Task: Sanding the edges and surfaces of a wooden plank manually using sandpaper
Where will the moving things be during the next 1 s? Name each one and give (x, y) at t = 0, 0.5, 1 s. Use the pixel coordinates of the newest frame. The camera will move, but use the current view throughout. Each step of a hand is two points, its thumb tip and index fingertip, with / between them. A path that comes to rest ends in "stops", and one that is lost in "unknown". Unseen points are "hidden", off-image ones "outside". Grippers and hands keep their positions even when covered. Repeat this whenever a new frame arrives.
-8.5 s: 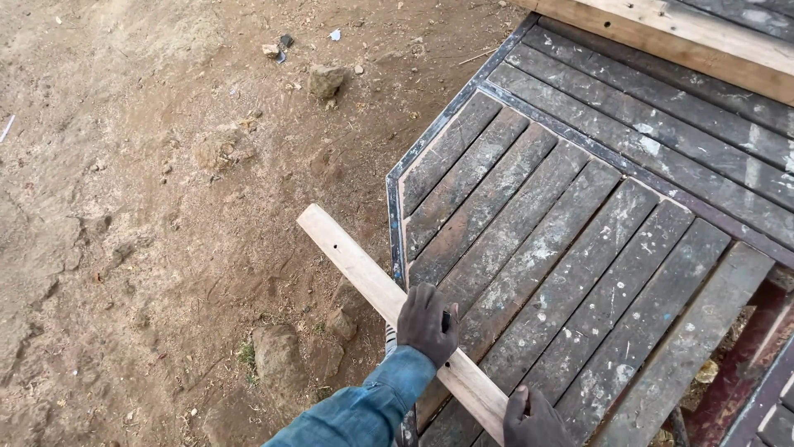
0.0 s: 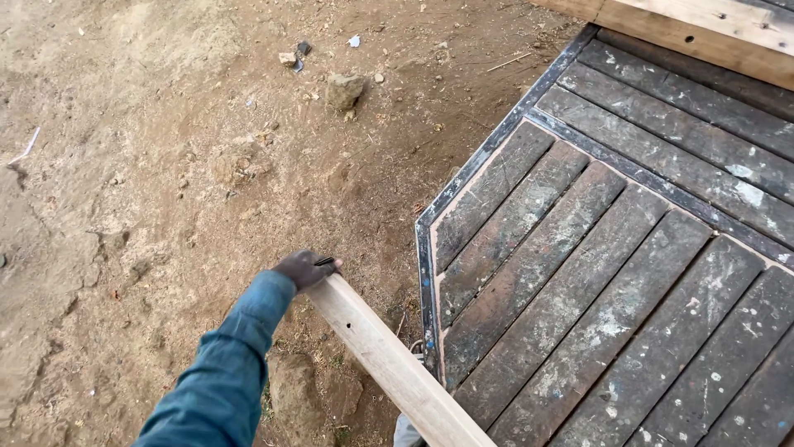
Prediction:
left hand: (335, 265)/(328, 271) (359, 304)/(348, 283) (421, 389)/(410, 360)

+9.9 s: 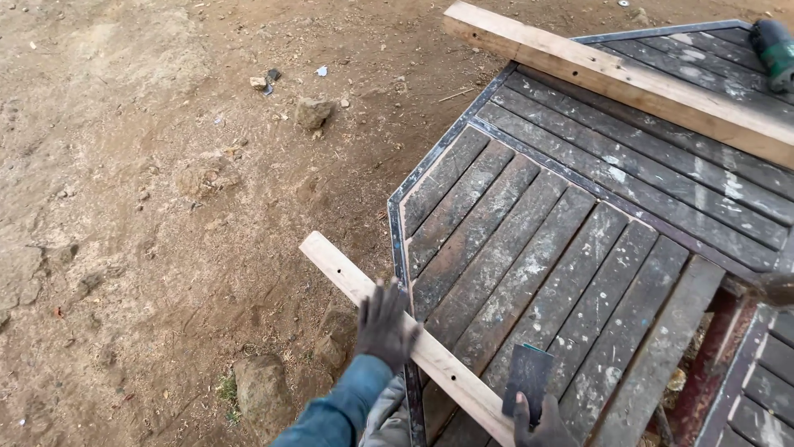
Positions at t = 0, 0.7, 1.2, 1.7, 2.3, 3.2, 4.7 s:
narrow pale wooden plank with drilled holes: (452, 376) (462, 388) (502, 424) (505, 427) (497, 416) (469, 392) (460, 376)
dark sandpaper piece: (527, 381) (544, 388) outside outside outside outside (471, 385)
left hand: (419, 324)/(406, 288) outside/(507, 412) (465, 444)/(509, 411) (454, 432)/(488, 399) (447, 358)/(416, 306) (410, 343)/(382, 269) (414, 330)/(392, 277)
right hand: (520, 398)/(535, 401) (544, 406)/(543, 408) outside outside outside outside (474, 363)/(473, 350)

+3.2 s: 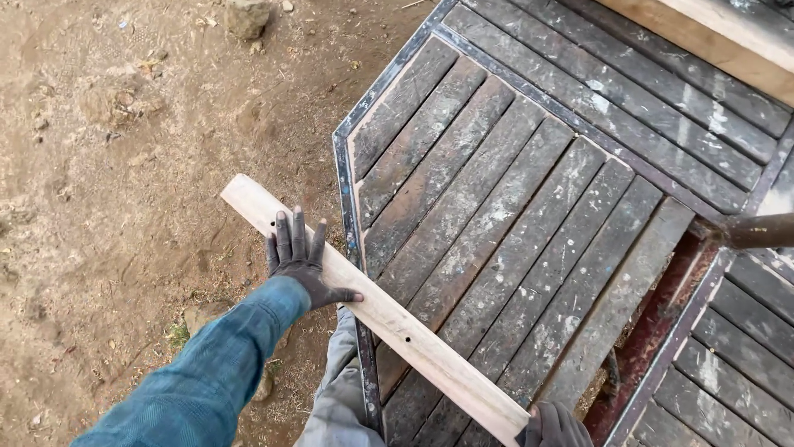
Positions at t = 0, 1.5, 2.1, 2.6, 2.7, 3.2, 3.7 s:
narrow pale wooden plank with drilled holes: (422, 350) (411, 338) (392, 329) (392, 329) (410, 350) (399, 328) (399, 335)
dark sandpaper piece: (530, 435) (423, 346) (404, 347) (403, 351) (431, 384) (408, 353) (409, 353)
left hand: (358, 301)/(323, 220) (360, 292)/(336, 230) (360, 293)/(340, 229) stops
right hand: (534, 407)/(531, 413) (427, 322)/(427, 308) (406, 331)/(401, 316) (405, 331)/(400, 316) (434, 362)/(430, 345) (411, 338)/(407, 319) (415, 339)/(413, 323)

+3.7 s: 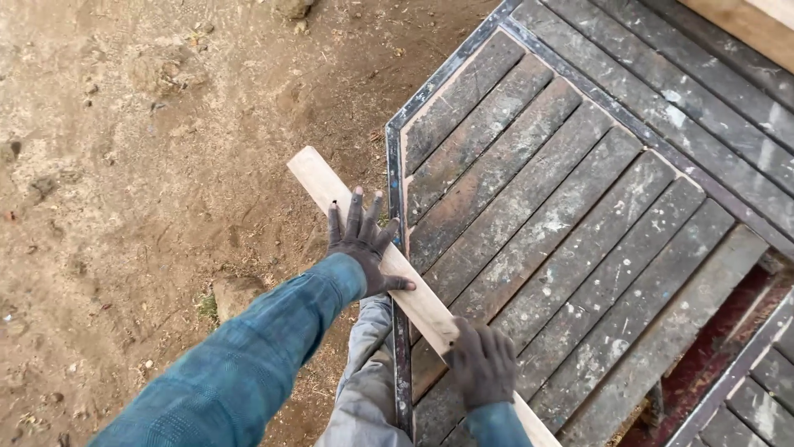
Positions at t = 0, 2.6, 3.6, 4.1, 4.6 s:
narrow pale wooden plank with drilled holes: (447, 338) (511, 297) stops
dark sandpaper piece: (453, 356) outside (556, 348) (554, 361) (550, 355)
left hand: (414, 292)/(396, 221) (492, 272)/(485, 210) (497, 272)/(494, 203) (502, 268)/(495, 208) (501, 266)/(495, 206)
right hand: (459, 343)/(459, 326) outside/(633, 435) (546, 298)/(550, 278) (579, 335)/(575, 319) (567, 330)/(571, 314)

